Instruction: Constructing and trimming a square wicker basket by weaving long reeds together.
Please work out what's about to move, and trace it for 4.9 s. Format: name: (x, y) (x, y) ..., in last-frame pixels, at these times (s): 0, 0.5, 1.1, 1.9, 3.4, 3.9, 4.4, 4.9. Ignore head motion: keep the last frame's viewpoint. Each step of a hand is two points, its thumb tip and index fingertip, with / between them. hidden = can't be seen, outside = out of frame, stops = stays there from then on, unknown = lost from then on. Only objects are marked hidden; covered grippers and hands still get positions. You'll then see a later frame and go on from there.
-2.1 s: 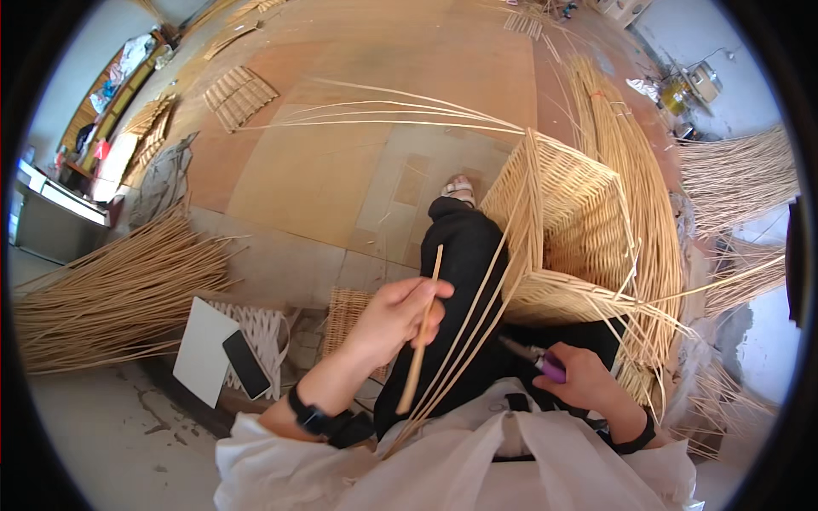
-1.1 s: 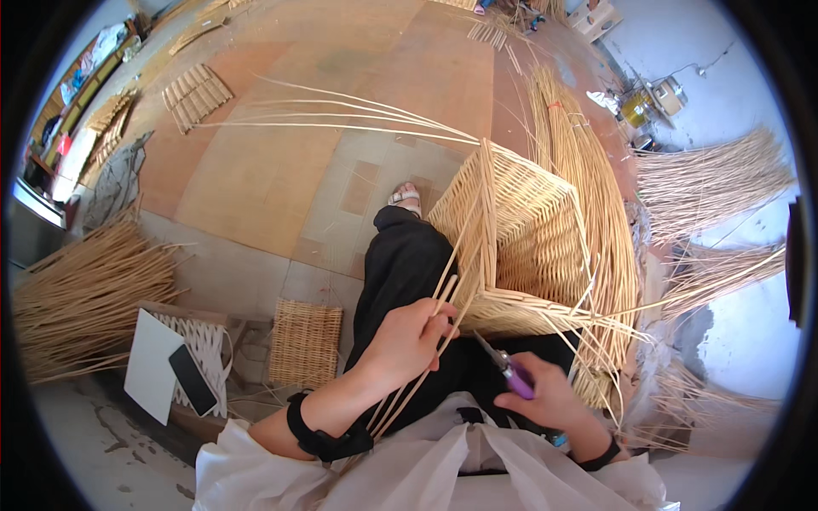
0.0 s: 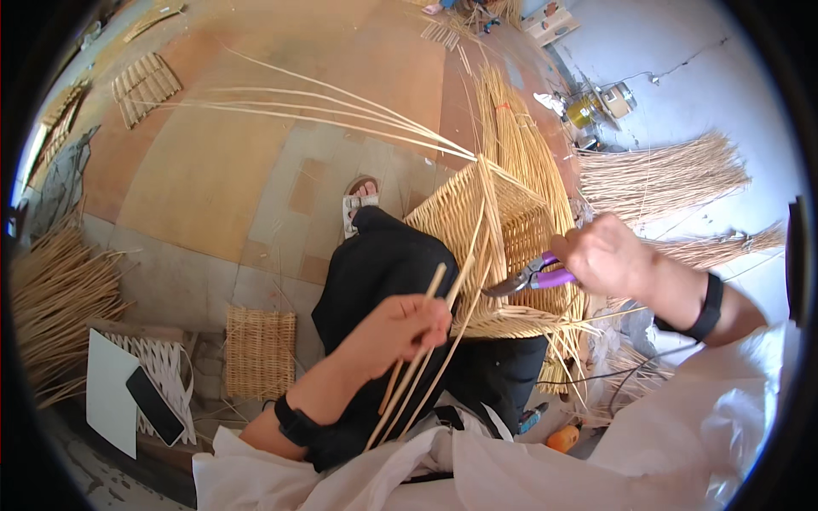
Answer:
square wicker basket: (496, 243) (496, 243) (496, 243) (496, 243) (477, 240) (476, 249) (496, 247) (507, 247)
purple-handled pruning shears: (533, 275) (501, 330) (510, 405) hidden (534, 359) stops
short reed piece: (413, 335) (485, 358) (459, 346) hidden hidden hidden hidden hidden
long pale reed: (422, 347) (520, 351) (473, 353) (576, 373) (670, 398) (605, 387) (589, 386) (580, 371)
left hand: (444, 304)/(445, 328) (502, 361)/(498, 366) (476, 346)/(471, 350) (479, 430)/(482, 428) (453, 320)/(453, 307) (530, 312)/(521, 311) (513, 318)/(508, 332) (516, 318)/(501, 337)
right hand: (561, 275)/(574, 264) (474, 351)/(488, 331) (496, 410)/(508, 402) (616, 349)/(620, 337) (680, 396)/(676, 396) (598, 388)/(598, 385) (577, 384)/(592, 376) (567, 366)/(570, 361)

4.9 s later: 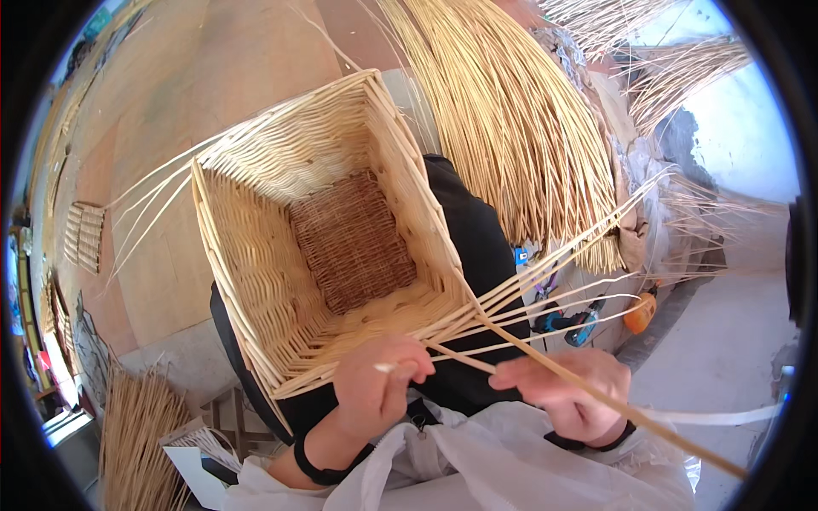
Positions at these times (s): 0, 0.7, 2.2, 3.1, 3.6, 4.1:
square wicker basket: (335, 236) (316, 231) (331, 238) (333, 224) (322, 217) (327, 213)
long pale reed: (562, 390) (521, 406) (503, 382) (472, 288) (504, 262) (635, 235)
left hand: (404, 344)/(413, 357) (478, 454)/(500, 425) (484, 357)/(540, 383) (421, 342)/(413, 312) (422, 289)/(401, 282) (428, 297)/(412, 275)
right hand: (534, 387)/(526, 397) (506, 397)/(500, 389) (511, 414)/(489, 368) (452, 335)/(442, 337) (443, 275)/(415, 276) (520, 231)/(490, 230)

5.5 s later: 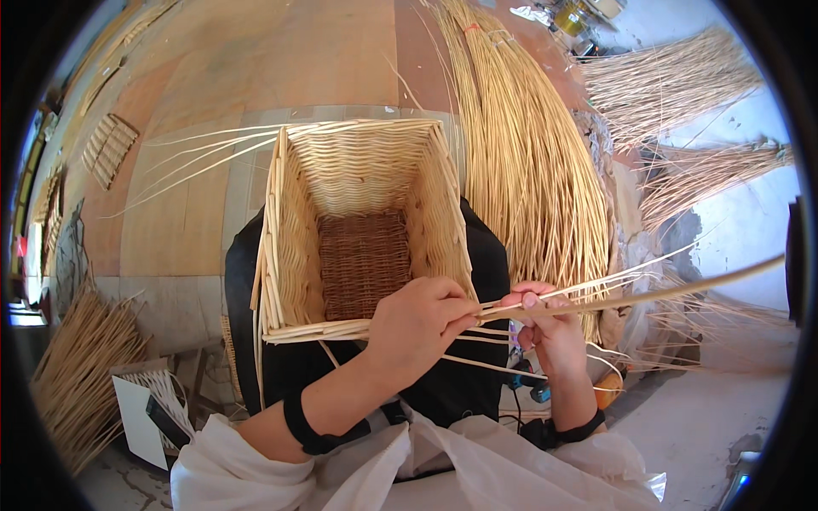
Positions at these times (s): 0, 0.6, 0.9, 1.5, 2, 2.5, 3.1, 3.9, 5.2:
square wicker basket: (364, 230) (370, 236) (369, 238) (370, 224) (366, 222) (366, 222) (366, 222) (382, 219) (372, 212)
long pale reed: (575, 289) (617, 367) (516, 201) (500, 95) outside outside (338, 56) (409, 130) (492, 231)
left hand: (474, 321)/(476, 307) (477, 329)/(476, 318) (475, 337)/(475, 322) (468, 327)/(479, 300) (125, 157)/(129, 150) (253, 157)/(265, 153) (403, 230)/(409, 225) (464, 308)/(470, 287) (463, 346)/(445, 243)
right hand: (529, 291)/(517, 285) (527, 329)/(517, 317) (493, 271)/(487, 280) (513, 138)/(462, 116) (561, 160)/(528, 160) (559, 165)/(527, 158) (461, 222)/(461, 221) (514, 270)/(514, 269) (513, 231)/(509, 240)

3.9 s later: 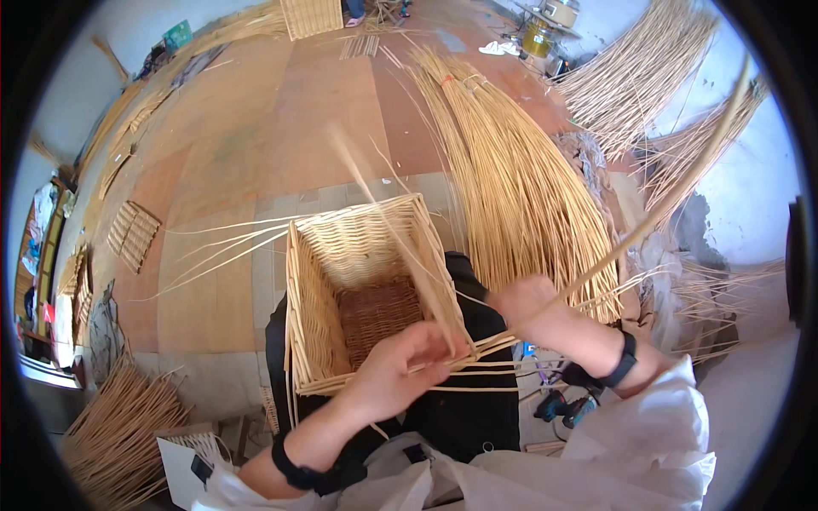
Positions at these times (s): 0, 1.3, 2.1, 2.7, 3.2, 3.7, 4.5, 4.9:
square wicker basket: (373, 294) (367, 289) (373, 298) (373, 302) (375, 303) (371, 301) (248, 232) (242, 212)
long pale reed: (383, 217) (474, 284) (456, 270) (452, 267) (448, 250) stops
left hand: (454, 354)/(458, 337) (460, 386)/(431, 303) (480, 379)/(455, 317) (464, 367)/(468, 347) (458, 383)/(464, 359) (382, 380)/(378, 363) (363, 250)/(330, 161) (423, 210)/(376, 172)
right hand: (508, 312)/(509, 311) (505, 276)/(505, 284) (465, 236)/(465, 234) (460, 264)/(456, 271) (476, 382)/(478, 361) (470, 361)/(481, 339) (423, 192)/(428, 138) (440, 182)/(412, 129)

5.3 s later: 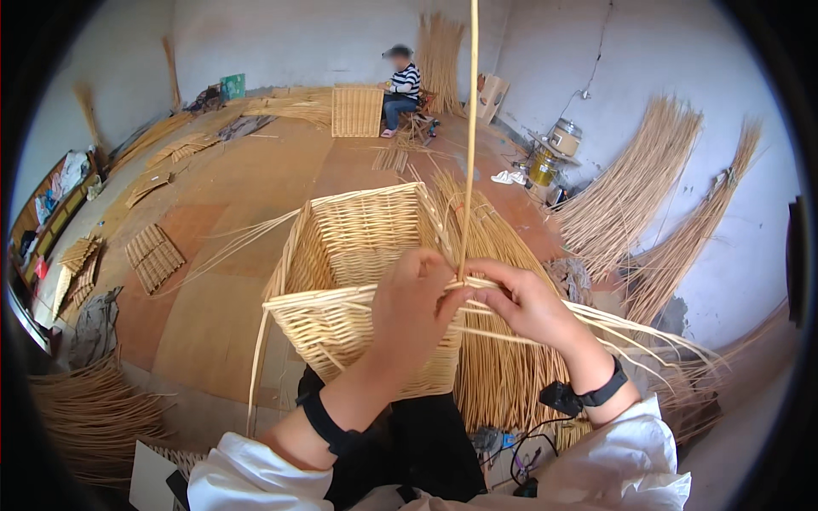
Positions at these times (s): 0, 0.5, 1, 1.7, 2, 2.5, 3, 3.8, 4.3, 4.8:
square wicker basket: (368, 287) (367, 288) (369, 292) (366, 290) (367, 287) (380, 299) (350, 365) (390, 371) (402, 367) (407, 367)
long thick tan reed: (472, 134) (472, 134) (472, 134) (558, 162) (442, 185) (446, 186) (397, 243) (431, 282) (447, 290) (398, 299)
left hand: (468, 291)/(450, 278) (457, 280)/(444, 272) (456, 289)/(441, 282) (471, 315)/(457, 300) (471, 332)/(458, 321) (300, 326)/(265, 280) (300, 420)/(289, 395) (392, 362)/(406, 342) (429, 359)/(440, 352) (435, 357)/(432, 343)
right hand: (484, 294)/(470, 265) (477, 282)/(460, 255) (489, 256)/(474, 225) (474, 277)/(482, 267) (454, 284)/(451, 249) (462, 344)/(463, 283) (431, 436)/(437, 370) (435, 432)/(443, 384) (438, 433)/(444, 395) (442, 428)/(449, 393)

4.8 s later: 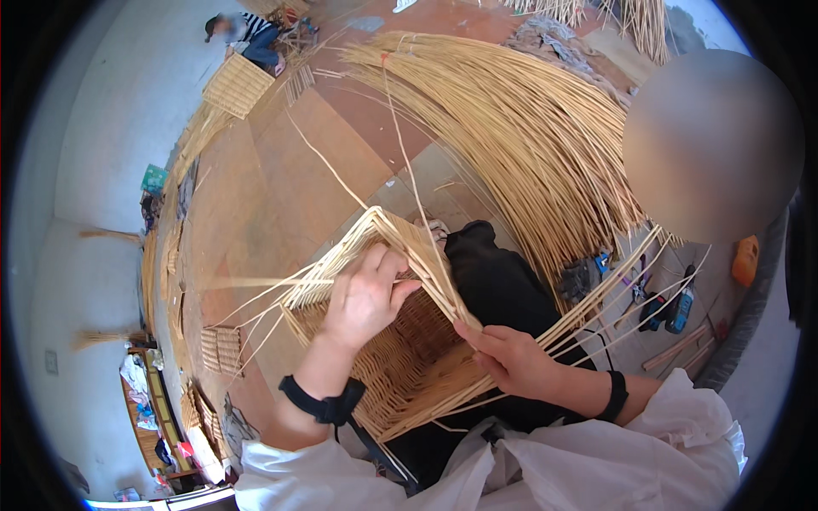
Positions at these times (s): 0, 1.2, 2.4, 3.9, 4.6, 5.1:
long thick tan reed: (307, 282) (254, 466) hidden hidden hidden hidden
left hand: (415, 289)/(398, 276) (352, 464)/(353, 446) outside/(337, 510) (443, 318)/(442, 302) (447, 319)/(452, 314) (446, 323)/(453, 320)
right hand: (481, 359)/(459, 322) (500, 340)/(480, 313) (498, 341)/(474, 309) (489, 369)/(461, 334) (488, 360)/(468, 320) (485, 358)/(466, 320)

